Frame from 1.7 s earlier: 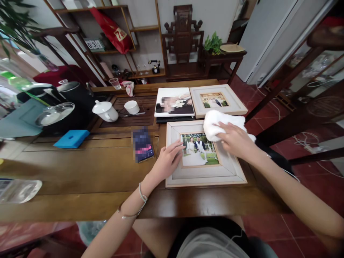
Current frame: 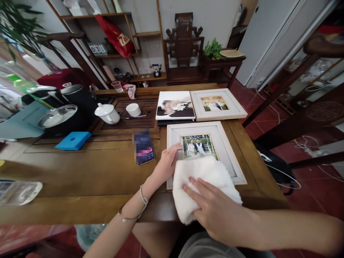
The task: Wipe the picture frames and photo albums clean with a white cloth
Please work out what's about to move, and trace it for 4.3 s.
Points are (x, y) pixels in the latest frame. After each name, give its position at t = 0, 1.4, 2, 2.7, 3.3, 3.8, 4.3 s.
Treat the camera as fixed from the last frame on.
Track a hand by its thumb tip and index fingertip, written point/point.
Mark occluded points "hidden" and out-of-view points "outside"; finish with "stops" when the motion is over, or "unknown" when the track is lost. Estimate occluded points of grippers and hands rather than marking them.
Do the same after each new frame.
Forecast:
white cloth: (204, 186) (207, 133) (203, 151) (215, 124) (204, 148) (214, 131) (218, 164)
left hand: (177, 154)/(185, 150) (182, 158)/(188, 150) (181, 158)/(185, 158) (182, 158)/(188, 152) stops
right hand: (197, 218)/(195, 211) (205, 150)/(200, 151) (212, 167)/(209, 174) (212, 141)/(211, 150) (210, 164)/(201, 169) (214, 144)/(207, 148) (214, 167)/(206, 165)

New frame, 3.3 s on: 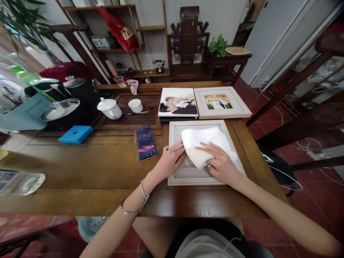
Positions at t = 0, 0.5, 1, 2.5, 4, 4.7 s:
white cloth: (207, 146) (218, 130) (221, 163) (255, 158) (246, 171) (246, 171)
white picture frame with garden wedding photo: (204, 152) (204, 152) (204, 152) (204, 155) (226, 94) (226, 96)
left hand: (184, 155)/(191, 150) (184, 155)/(190, 150) (184, 156)/(190, 149) (179, 151)/(170, 137) (202, 96)/(199, 96) (197, 96)/(191, 94)
right hand: (212, 163)/(204, 167) (217, 143)/(209, 146) (217, 166)/(208, 163) (267, 179)/(265, 190) (247, 101)/(251, 103) (250, 105)/(251, 99)

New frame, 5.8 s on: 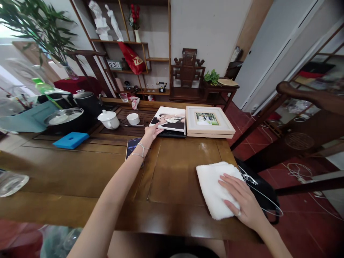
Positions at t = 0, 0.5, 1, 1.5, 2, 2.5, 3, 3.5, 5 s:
white cloth: (221, 188) (221, 188) (221, 188) (221, 188) (221, 188) (220, 176) (225, 180) (229, 167) (211, 154)
white photo album with bride and groom portrait: (170, 119) (154, 115) (158, 153) (175, 154) (161, 162) (162, 173) (166, 173) (174, 172) (189, 166)
left hand: (159, 124)/(156, 123) (135, 118)/(131, 117) (121, 140)/(118, 138) (148, 157)/(148, 147) (135, 160)/(135, 151) (137, 169)/(139, 160) (143, 170)/(143, 162) (152, 166)/(153, 158) (174, 169)/(175, 155)
right hand: (224, 199)/(219, 183) (226, 193)/(222, 177) (202, 141)/(196, 145) (205, 161)/(204, 156) (226, 207)/(213, 186) (231, 189)/(221, 170) (219, 206)/(225, 206) (233, 180)/(232, 178) (204, 163)/(204, 162)

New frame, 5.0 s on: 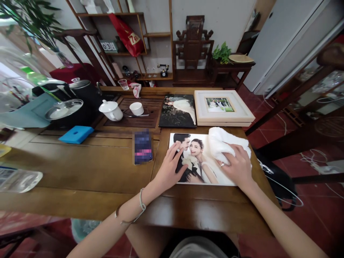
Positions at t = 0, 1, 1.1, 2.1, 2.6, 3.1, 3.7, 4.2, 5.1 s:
white cloth: (227, 145) (236, 142) (227, 150) (223, 149) (220, 183) (213, 152) (229, 150) (211, 173) (208, 184)
left hand: (186, 163)/(187, 148) (183, 160)/(183, 145) (183, 160)/(183, 145) (184, 160)/(183, 145) (181, 158)/(183, 145) (178, 157)/(182, 146) (176, 156)/(182, 146) (175, 155)/(182, 146) (181, 159)/(182, 147)
right hand: (219, 156)/(220, 155) (239, 157)/(234, 160) (224, 159)/(222, 158) (218, 158)/(212, 157) (224, 200)/(216, 202) (206, 166)/(198, 160) (213, 155)/(211, 148) (201, 187)/(198, 181) (197, 203)/(192, 195)

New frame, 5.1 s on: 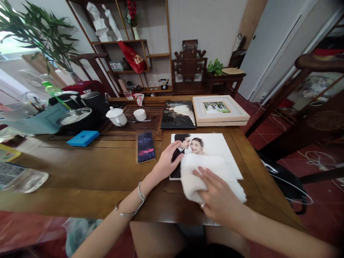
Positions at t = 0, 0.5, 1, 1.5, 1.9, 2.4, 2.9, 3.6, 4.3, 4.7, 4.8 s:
white cloth: (210, 177) (207, 141) (218, 140) (202, 161) (226, 140) (210, 144) (201, 170) (218, 172) (215, 144) (209, 143) (208, 139)
left hand: (182, 155)/(183, 144) (187, 161)/(189, 152) (186, 160)/(189, 149) (177, 152)/(184, 145) (181, 154)/(184, 145) (178, 152)/(183, 144) stops
right hand: (200, 197)/(195, 191) (196, 145)/(195, 145) (211, 147)/(208, 144) (203, 178)/(195, 176) (217, 148)/(213, 142) (207, 160)/(200, 156) (193, 185)/(195, 185) (202, 184)/(201, 181) (208, 159)/(203, 154) (203, 155)/(194, 149) (200, 150)/(192, 145)

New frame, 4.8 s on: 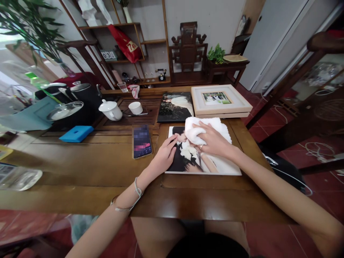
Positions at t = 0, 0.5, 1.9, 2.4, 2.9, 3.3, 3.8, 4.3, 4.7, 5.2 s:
white cloth: (207, 133) (198, 178) (209, 145) (222, 136) (201, 189) (223, 139) (205, 149) (214, 139) (216, 134) (213, 158)
right hand: (199, 144)/(191, 139) (189, 202)/(185, 196) (208, 162)/(193, 156) (210, 146)/(205, 139) (186, 215)/(185, 207) (213, 147)/(210, 143) (204, 165)/(193, 160) (205, 156)/(198, 150) (206, 147)/(200, 142) (213, 178)/(207, 177)

